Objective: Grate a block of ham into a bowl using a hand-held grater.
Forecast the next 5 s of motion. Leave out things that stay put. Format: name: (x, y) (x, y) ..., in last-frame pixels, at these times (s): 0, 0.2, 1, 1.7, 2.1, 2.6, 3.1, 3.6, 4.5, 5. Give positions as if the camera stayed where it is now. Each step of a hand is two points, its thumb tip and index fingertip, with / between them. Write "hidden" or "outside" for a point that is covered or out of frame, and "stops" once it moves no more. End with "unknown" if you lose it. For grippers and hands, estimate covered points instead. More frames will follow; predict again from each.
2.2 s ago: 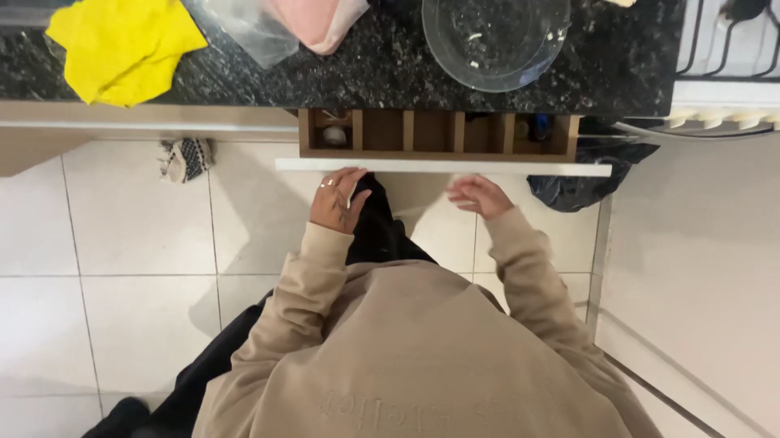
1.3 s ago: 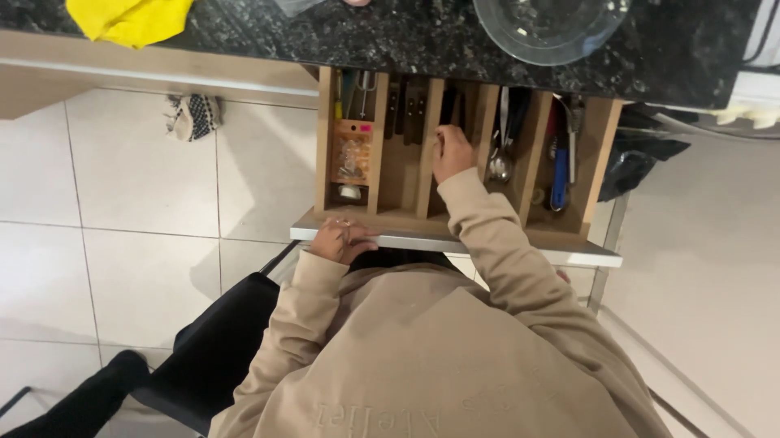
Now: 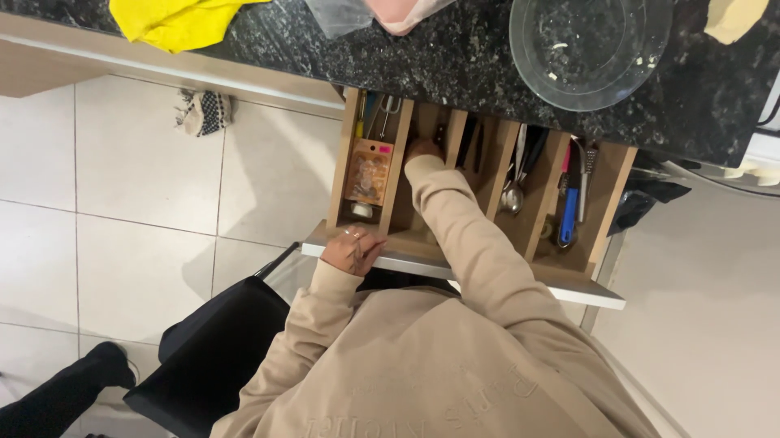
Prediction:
wooden cutlery drawer with white front: (475, 189) (477, 193) (509, 140) hidden hidden hidden hidden hidden hidden hidden
dark-handled knife: hidden (422, 150) (444, 15) (532, 50) (554, 42) (465, 10) outside outside outside outside
pink block of ham: (397, 12) (397, 12) (397, 12) (436, 19) (435, 16) outside outside outside (410, 13) outside
clear plastic ham wrapper with label: (372, 15) (372, 15) (372, 15) outside outside outside outside outside outside outside
left hand: (383, 248)/(383, 242) (381, 244)/(381, 236) (358, 47)/(334, 32) (292, 1)/(295, 12) outside (351, 41)/(358, 19) (400, 56)/outside (421, 42)/outside (474, 58)/(479, 39) (462, 48)/(464, 31)
right hand: (410, 153)/(415, 152) (409, 169)/(420, 173) (434, 44)/(459, 54) (504, 47)/(505, 66) (521, 50)/(532, 63) (527, 17)/outside outside outside (452, 18)/(433, 4) (494, 9)/outside

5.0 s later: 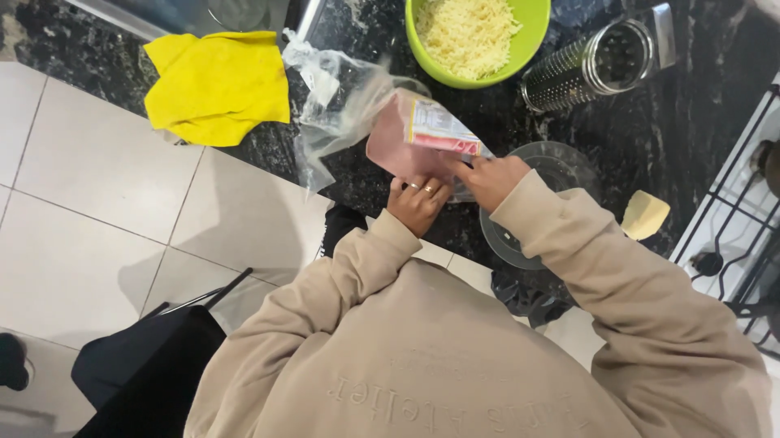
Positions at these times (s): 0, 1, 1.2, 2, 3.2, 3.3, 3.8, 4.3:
dark-handled knife: (453, 159) (485, 185) (481, 184) (471, 179) (451, 141) hidden hidden hidden
pink block of ham: (408, 141) (431, 149) (436, 145) (429, 144) (405, 134) stops
clear plastic ham wrapper with label: (396, 125) (414, 126) (420, 122) (418, 116) (393, 83) (387, 80) stops
left hand: (442, 194)/(446, 183) (407, 159)/(383, 131) (415, 153)/(389, 129) (420, 152)/(414, 134) (396, 133)/(373, 92) (399, 137)/(380, 94) (399, 139)/(382, 102) (400, 140)/(389, 103)
right hand: (471, 180)/(447, 156) (507, 208)/(492, 188) (504, 210)/(492, 191) (484, 206)/(476, 186) (454, 173)/(454, 150) (455, 157)/(452, 139) (435, 153)/(437, 133) (433, 151)/(437, 128)

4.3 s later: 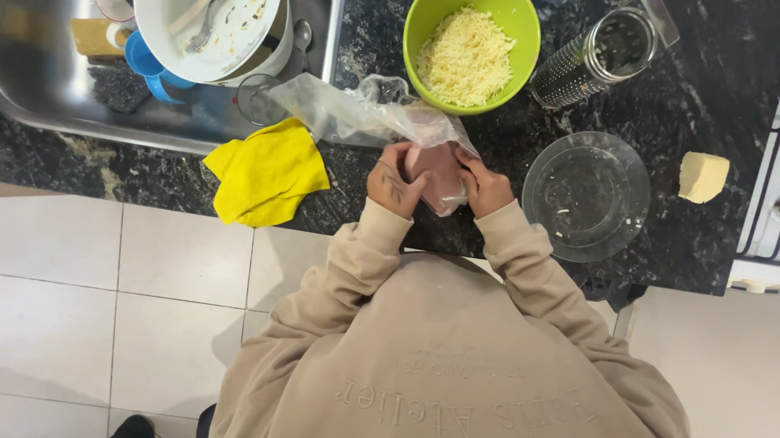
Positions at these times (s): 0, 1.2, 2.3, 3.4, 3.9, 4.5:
dark-handled knife: hidden (460, 174) (540, 188) (489, 165) stops
pink block of ham: (435, 173) (431, 193) (414, 207) (380, 170) (357, 166) (368, 178)
clear plastic ham wrapper with label: (402, 125) (429, 150) (429, 150) (424, 153) (423, 153) (416, 138)
left hand: (428, 175)/(409, 145) (428, 206)/(422, 168) (407, 217)/(412, 187) (369, 170)/(356, 138) (333, 162)/(324, 135) (345, 175)/(339, 150)
right hand: (461, 174)/(459, 152) (477, 198)/(470, 177) (532, 225)/(545, 200) (446, 222)/(444, 215) (454, 215)/(453, 212) (424, 214)/(416, 187)

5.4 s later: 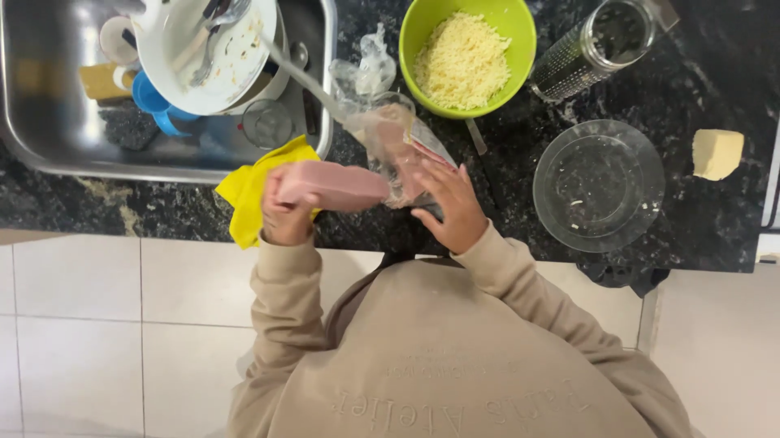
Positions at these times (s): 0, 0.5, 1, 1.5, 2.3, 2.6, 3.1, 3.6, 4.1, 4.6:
pink block of ham: (333, 186) (535, 200) (647, 206) (714, 182) (683, 184) (673, 183) (653, 176) (669, 178) (683, 184) (669, 170)
clear plastic ham wrapper with label: (396, 146) (374, 150) stops
cylindrical metal grater: (594, 52) (594, 52) (594, 52) (555, 35) (572, 209) stops
left hand: (313, 194)/(297, 168) (540, 201)/(551, 161) (676, 191)/(694, 143) (559, 76)/(541, 57) (558, 237)/(561, 230) (571, 243)/(570, 227) (570, 237)/(587, 218) (567, 235)/(577, 222) (568, 236)/(573, 222) (568, 240)/(580, 226)
right hand: (416, 214)/(419, 177) (559, 248)/(514, 183) (664, 255)/(613, 184) (707, 213)/(681, 164) (666, 207)/(692, 157) (628, 200)/(734, 160) (600, 195)/(643, 163) (636, 204)/(679, 147) (636, 219)/(754, 160) (620, 189)/(721, 150)

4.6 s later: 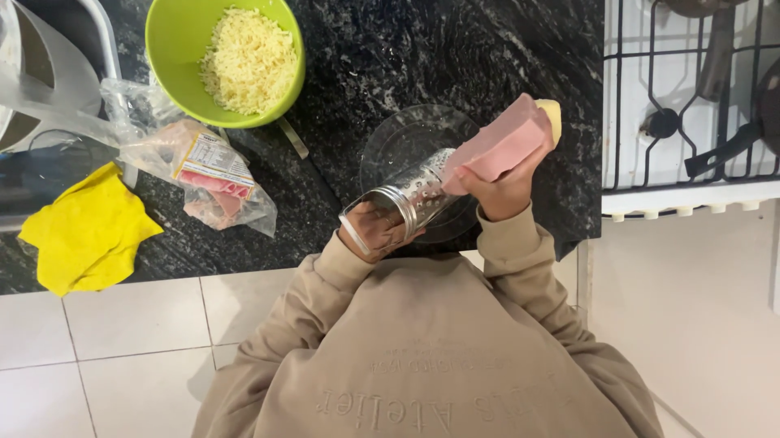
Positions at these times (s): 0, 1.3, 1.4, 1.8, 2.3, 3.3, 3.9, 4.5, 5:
pink block of ham: (497, 146) (502, 142) (509, 132) (504, 147) (496, 153) (475, 172) (479, 165) (481, 149) (486, 146)
right hand: (459, 171)/(539, 120) (447, 164)/(476, 134) (456, 154)/(508, 119) (451, 163)/(489, 130) (461, 168)/(569, 124) (500, 159)/(486, 138) (459, 170)/(495, 144) (458, 160)/(504, 129) (457, 163)/(500, 129)

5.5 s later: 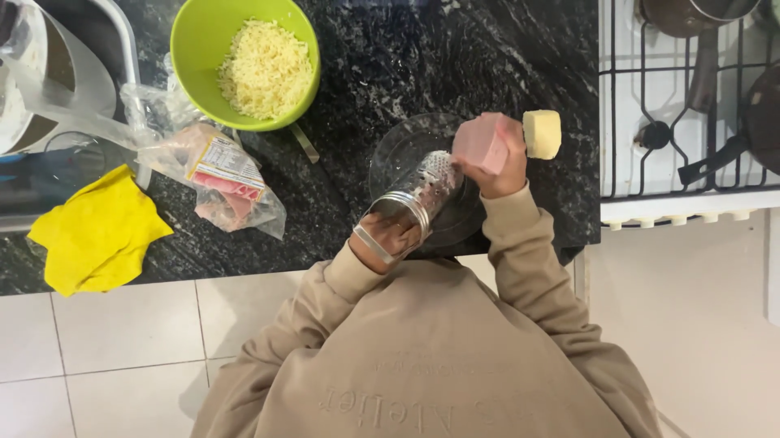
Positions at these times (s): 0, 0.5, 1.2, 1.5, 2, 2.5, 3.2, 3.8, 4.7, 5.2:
pink block of ham: (481, 144) (482, 148) (503, 157) (483, 156) (482, 166) (489, 162) (476, 148) (473, 141) (491, 144) (485, 137)
right hand: (454, 157)/(500, 126) (458, 165)/(495, 130) (481, 173)/(544, 127) (462, 175)/(509, 130) (459, 191)/(504, 137) (466, 180)/(511, 127) (457, 157)/(497, 110) (455, 151)/(494, 102) (469, 151)/(518, 107) (470, 141)/(513, 101)

